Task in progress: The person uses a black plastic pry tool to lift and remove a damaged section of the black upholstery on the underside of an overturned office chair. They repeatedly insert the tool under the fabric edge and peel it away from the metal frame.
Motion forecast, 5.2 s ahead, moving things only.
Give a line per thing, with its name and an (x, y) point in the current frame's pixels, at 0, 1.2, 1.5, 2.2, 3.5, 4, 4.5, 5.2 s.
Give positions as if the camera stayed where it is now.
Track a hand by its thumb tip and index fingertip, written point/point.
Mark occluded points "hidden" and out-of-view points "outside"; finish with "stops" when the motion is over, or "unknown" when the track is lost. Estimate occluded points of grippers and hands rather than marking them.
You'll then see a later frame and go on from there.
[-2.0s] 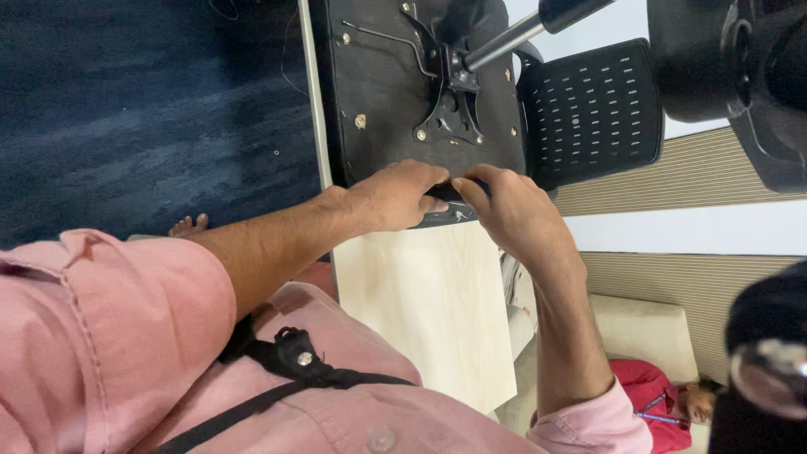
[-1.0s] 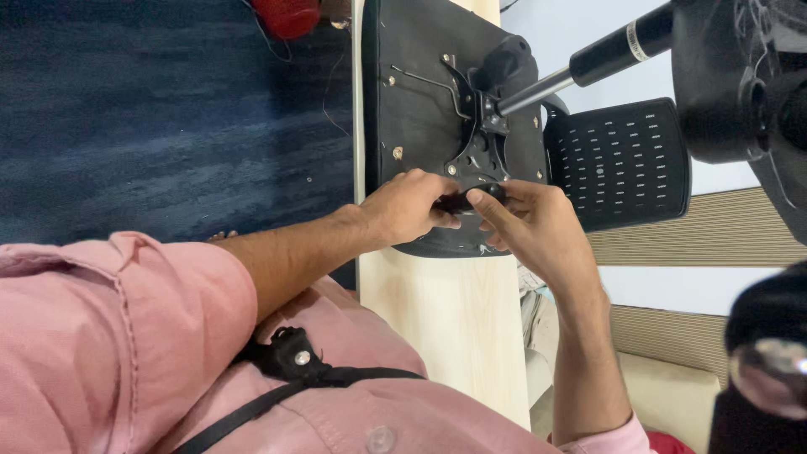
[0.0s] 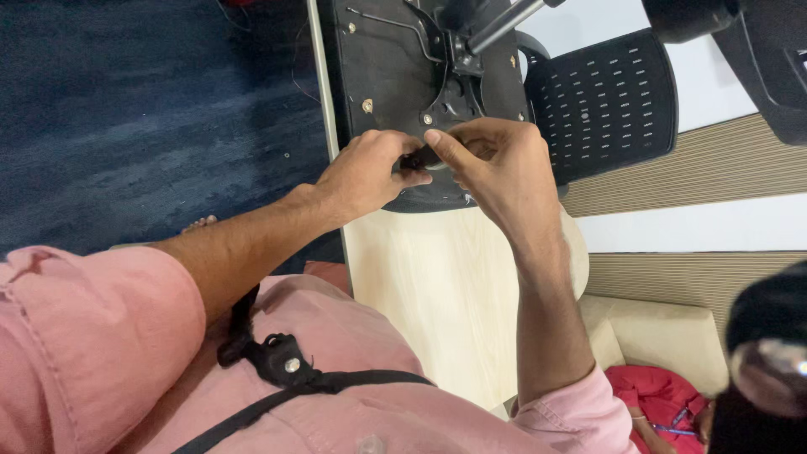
black-handled screwdriver (pry tool): (420, 158) (431, 166) (420, 162) (423, 164) (426, 165) (426, 162) (429, 161) (439, 176)
left hand: (427, 180)/(422, 165) (417, 178)/(424, 160) (408, 173)/(414, 157) (409, 178)/(413, 165) (428, 185)/(423, 163) (438, 187)/(428, 155) (440, 181)/(442, 146) (452, 197)/(441, 163)
right hand: (434, 136)/(449, 142) (456, 165)/(462, 143) (441, 158)/(450, 133) (443, 157)/(451, 135) (453, 160)/(445, 142) (432, 149)/(452, 141) (456, 150)/(464, 135) (468, 169)/(475, 163)

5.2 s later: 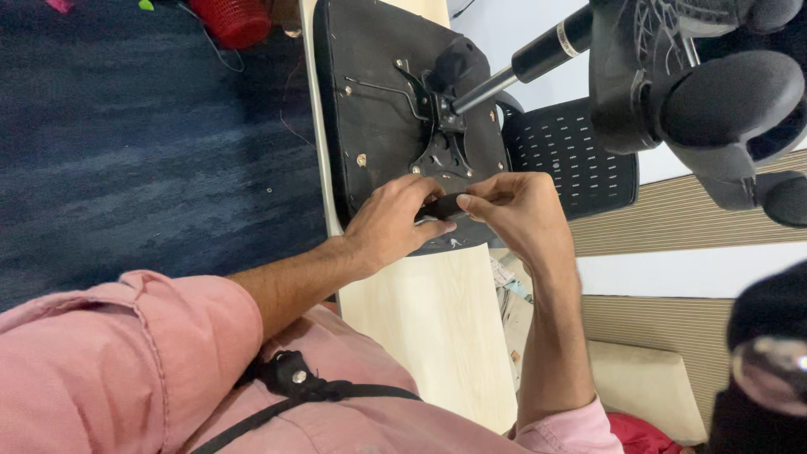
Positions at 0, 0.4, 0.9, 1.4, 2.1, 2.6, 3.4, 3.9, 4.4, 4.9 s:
left hand: (449, 227)/(438, 196) (441, 210)/(449, 184) (450, 224)/(443, 199) (451, 225)/(445, 194) (448, 223)/(443, 200) (453, 223)/(447, 186) (444, 228)/(446, 191) (440, 226)/(438, 206) (442, 225)/(443, 197) (438, 220)/(433, 185)
right hand: (463, 202)/(469, 197) (451, 207)/(451, 176) (454, 193)/(465, 197) (454, 197)/(467, 203) (448, 192)/(462, 210) (450, 190)/(469, 220) (449, 187)/(470, 228) (450, 176)/(464, 227) (452, 219)/(442, 194) (433, 191)/(447, 203)

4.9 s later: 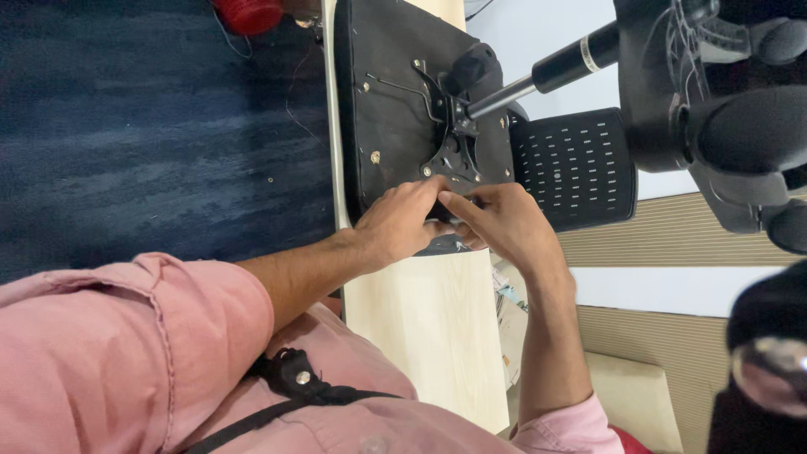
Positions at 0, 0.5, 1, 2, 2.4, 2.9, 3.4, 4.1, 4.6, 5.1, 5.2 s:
left hand: (450, 231)/(448, 195) (461, 235)/(454, 198) (449, 236)/(458, 211) (459, 236)/(458, 207) (456, 222)/(455, 193) (456, 227)/(455, 209) (449, 227)/(454, 208) (445, 228)/(445, 214) (442, 225)/(451, 205) (453, 232)/(455, 203) (448, 233)/(448, 204)
right hand: (448, 202)/(460, 215) (460, 222)/(469, 204) (457, 213)/(469, 200) (465, 189)/(475, 219) (462, 214)/(471, 177) (458, 207)/(472, 201) (465, 188)/(474, 227) (463, 190)/(476, 232) (466, 226)/(461, 193) (462, 218)/(458, 198) (454, 222)/(458, 186)

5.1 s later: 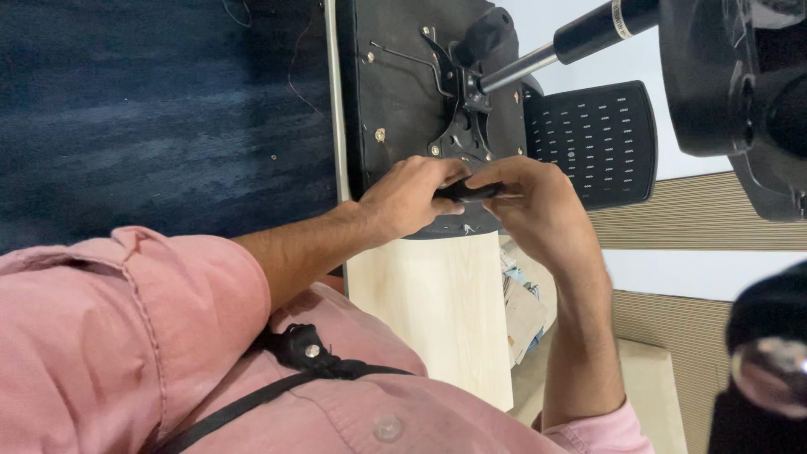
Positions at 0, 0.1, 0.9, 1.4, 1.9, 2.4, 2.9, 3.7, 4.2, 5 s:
left hand: (466, 212)/(468, 181) (461, 212)/(461, 183) (466, 206)/(475, 177) (461, 208)/(463, 179) (464, 208)/(468, 188) (468, 217)/(469, 190) (466, 213)/(465, 195) (473, 214)/(475, 177) (468, 214)/(468, 182) (482, 218)/(488, 178)
right hand: (478, 196)/(473, 175) (470, 200)/(473, 163) (474, 192)/(468, 161) (480, 199)/(479, 166) (483, 195)/(477, 163) (479, 193)/(477, 168) (486, 196)/(491, 165) (491, 186)/(510, 202) (484, 180)/(489, 167) (494, 207)/(496, 185)

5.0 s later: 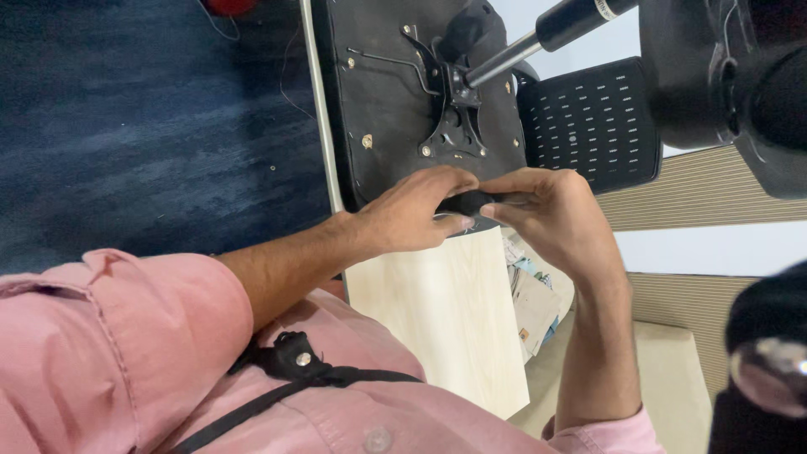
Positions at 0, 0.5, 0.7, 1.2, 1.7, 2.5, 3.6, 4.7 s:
black-handled screwdriver (pry tool): (454, 204) (449, 206) (442, 203) (435, 200) (435, 204) (431, 211) (429, 204) (426, 205)
left hand: (473, 223)/(476, 180) (454, 225)/(454, 202) (417, 223)/(412, 210) (386, 212)/(386, 213) (384, 218)/(377, 219) (396, 222)/(384, 224) (387, 223)/(383, 220) (381, 217)/(385, 218)
right hand: (483, 211)/(484, 188) (477, 190)/(490, 198) (479, 177)/(486, 197) (471, 214)/(470, 180) (467, 195)/(482, 222) (442, 224)/(443, 189) (450, 172)/(473, 225) (434, 201)/(439, 205)

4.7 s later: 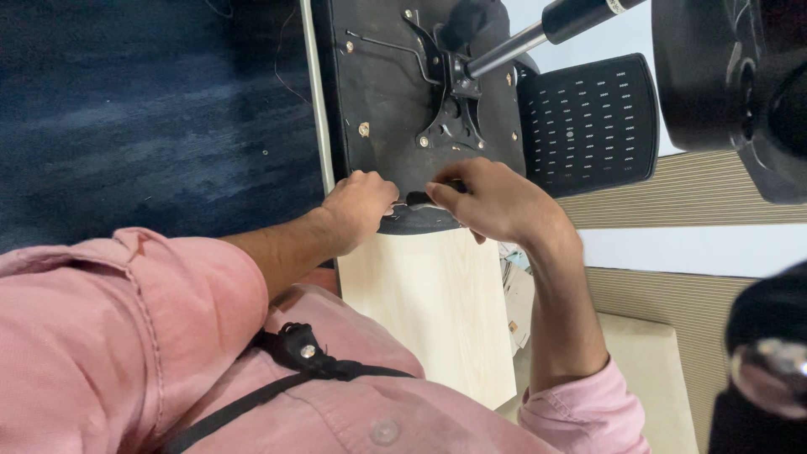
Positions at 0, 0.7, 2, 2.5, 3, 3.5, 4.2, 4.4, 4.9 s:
black-handled screwdriver (pry tool): (427, 197) (428, 193) (433, 192) (432, 193) (431, 192) (443, 196) (446, 179) stops
left hand: (381, 208)/(385, 208) (360, 224)/(380, 212) (361, 222)/(383, 210) (367, 215)/(385, 208) (426, 210)/(422, 189) (456, 211)/(455, 187) (439, 197)/(443, 176) (438, 195)/(443, 176) (444, 197)/(437, 173)
right hand: (437, 192)/(442, 197) (450, 206)/(451, 167) (451, 200)/(446, 156) (447, 184)/(474, 198) (446, 173)/(479, 218) (456, 177)/(480, 214) (440, 187)/(447, 147) (461, 163)/(476, 181) (470, 183)/(463, 162)

